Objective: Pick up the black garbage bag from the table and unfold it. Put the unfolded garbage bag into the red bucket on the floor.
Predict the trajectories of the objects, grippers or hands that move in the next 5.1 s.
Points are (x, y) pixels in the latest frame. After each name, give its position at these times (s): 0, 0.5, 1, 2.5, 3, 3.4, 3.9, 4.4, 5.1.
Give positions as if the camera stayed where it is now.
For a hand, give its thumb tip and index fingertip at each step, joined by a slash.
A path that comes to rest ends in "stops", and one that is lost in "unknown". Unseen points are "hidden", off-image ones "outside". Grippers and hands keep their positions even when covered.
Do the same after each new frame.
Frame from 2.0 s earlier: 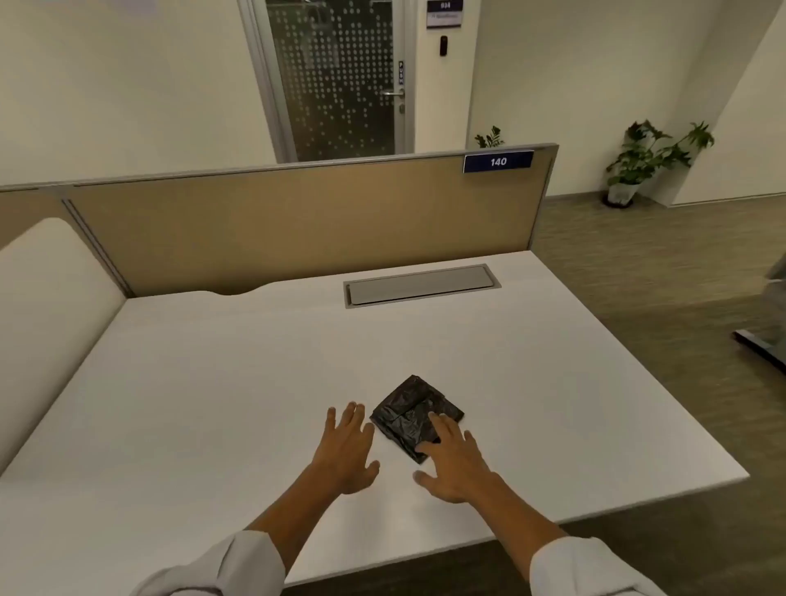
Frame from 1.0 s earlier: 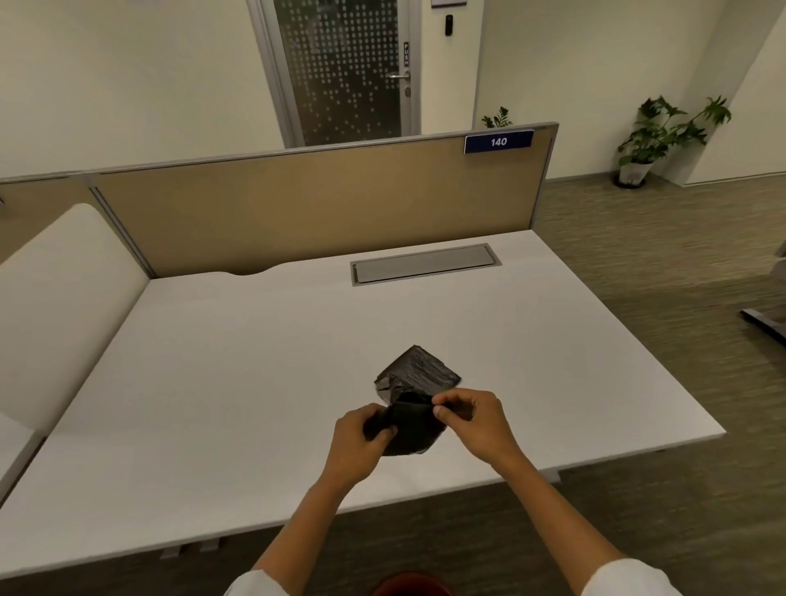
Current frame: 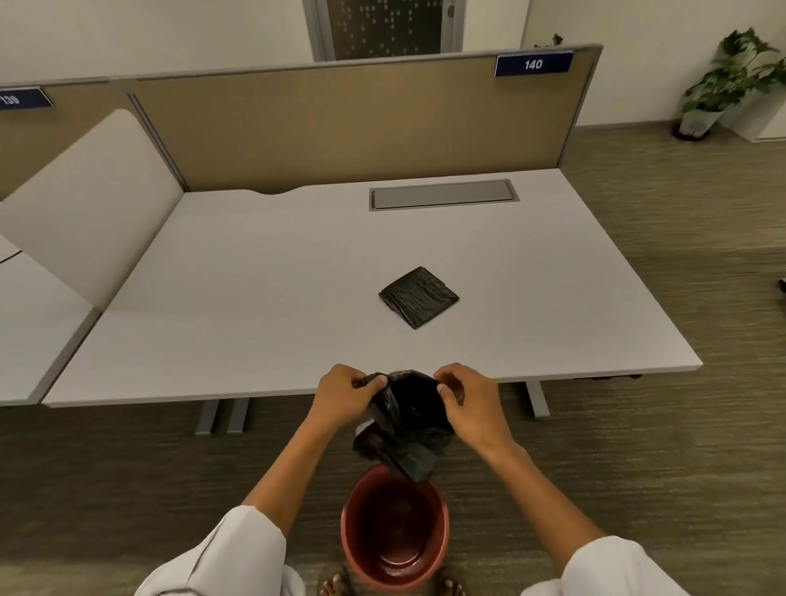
black garbage bag: (407, 421) (391, 457) (411, 483) (373, 489) (377, 486) (385, 488) (386, 500) (386, 492) (385, 482)
left hand: (385, 374)/(356, 397) (401, 404)/(395, 409) (392, 431)/(375, 425) (370, 488)/(361, 479) (385, 486)/(382, 489) (351, 507)/(348, 496) (341, 516)/(345, 520) (339, 522)/(339, 502) (331, 510)/(328, 497)
right hand: (441, 386)/(434, 379) (392, 450)/(398, 422) (407, 439)/(412, 434) (379, 482)/(394, 482) (389, 484)/(400, 492) (425, 477)/(423, 472) (422, 497)/(425, 486) (439, 474)/(422, 473) (442, 495)/(435, 483)

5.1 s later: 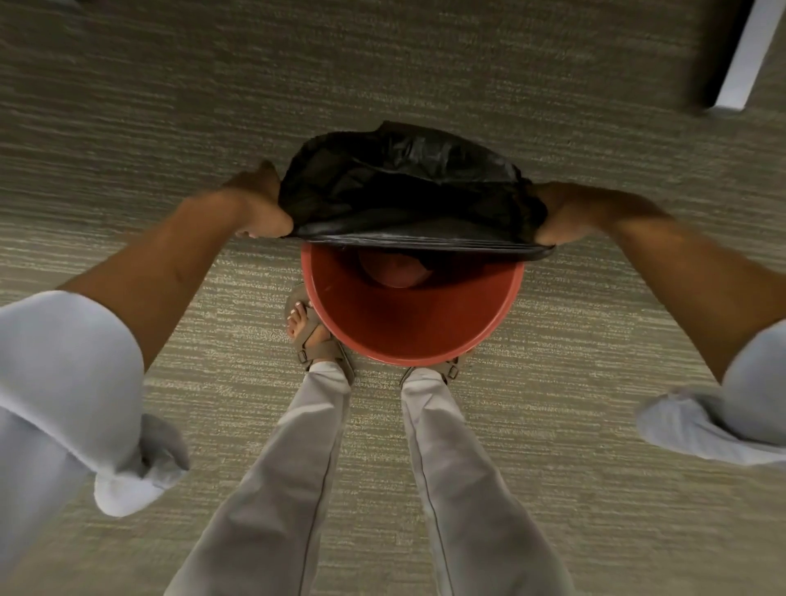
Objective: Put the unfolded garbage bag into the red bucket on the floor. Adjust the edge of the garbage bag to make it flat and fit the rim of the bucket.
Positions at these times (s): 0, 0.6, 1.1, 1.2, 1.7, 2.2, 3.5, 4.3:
black garbage bag: (411, 194) (418, 199) (415, 199) (414, 211) (415, 242) (403, 255) (403, 248) (403, 246)
left hand: (280, 229)/(274, 197) (375, 171)/(375, 153) (332, 154)/(346, 139) (327, 166)/(343, 162) (322, 241)/(314, 240) (273, 256)/(291, 258) (321, 341)/(326, 328) (294, 231)/(305, 239)
right hand: (529, 243)/(513, 211) (521, 234)/(498, 170) (535, 246)/(506, 197) (534, 263)/(506, 217) (489, 343)/(490, 321) (489, 359)/(487, 345) (462, 357)/(473, 344) (515, 258)/(501, 255)

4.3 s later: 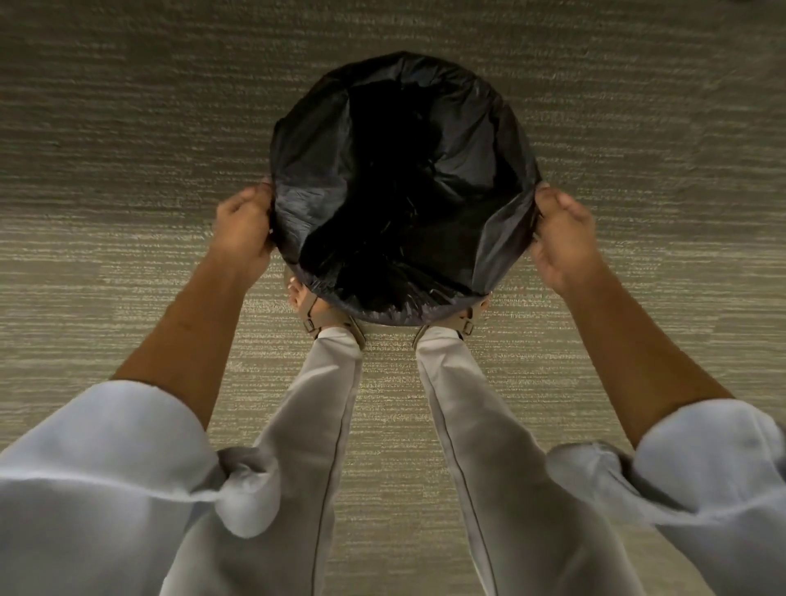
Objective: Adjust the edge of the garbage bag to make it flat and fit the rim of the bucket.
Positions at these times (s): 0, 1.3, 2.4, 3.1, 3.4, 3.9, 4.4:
red bucket: (403, 197) (403, 197) (385, 202) (393, 194) (394, 201) stops
left hand: (276, 185)/(289, 192) (283, 191)/(314, 185) (268, 183)/(289, 209) (245, 202)/(292, 221) (261, 199)/(293, 221) (295, 253)/(325, 255) (272, 256)/(314, 260)
right hand: (533, 191)/(517, 190) (543, 166)/(500, 177) (429, 226)/(446, 225) (377, 184)/(395, 180) (566, 229)/(567, 234) (556, 209)/(501, 222) (470, 210)/(475, 195)

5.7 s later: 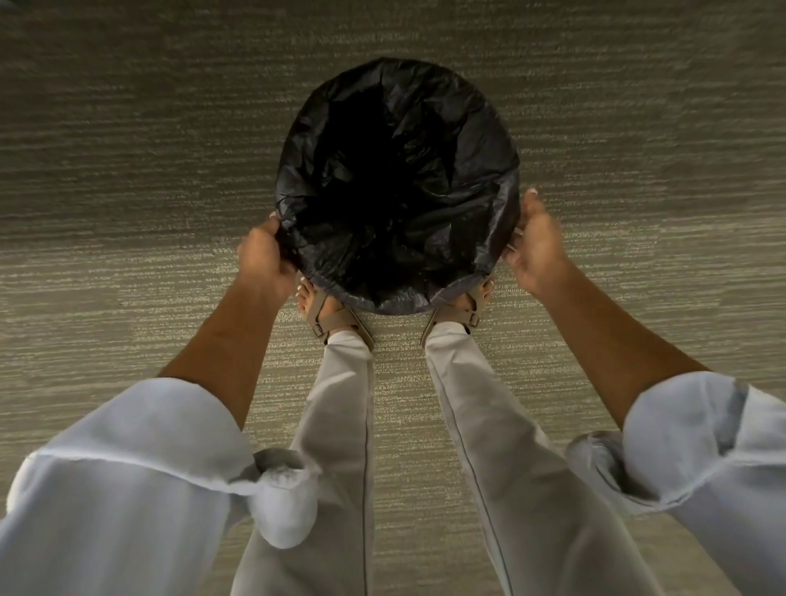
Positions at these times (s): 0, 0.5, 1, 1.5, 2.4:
black garbage bag: (398, 187) (399, 189) (394, 192) (396, 193) outside
red bucket: (398, 190) (399, 193) (394, 196) (396, 197) outside
left hand: (281, 225)/(295, 221) (289, 217)/(310, 216) (247, 217)/(280, 231) (253, 189)/(287, 208) outside/(510, 5)
right hand: (526, 195)/(498, 205) (533, 185)/(496, 203) (545, 187)/(511, 209) (503, 223)/(506, 209) (777, 106)/(765, 120)

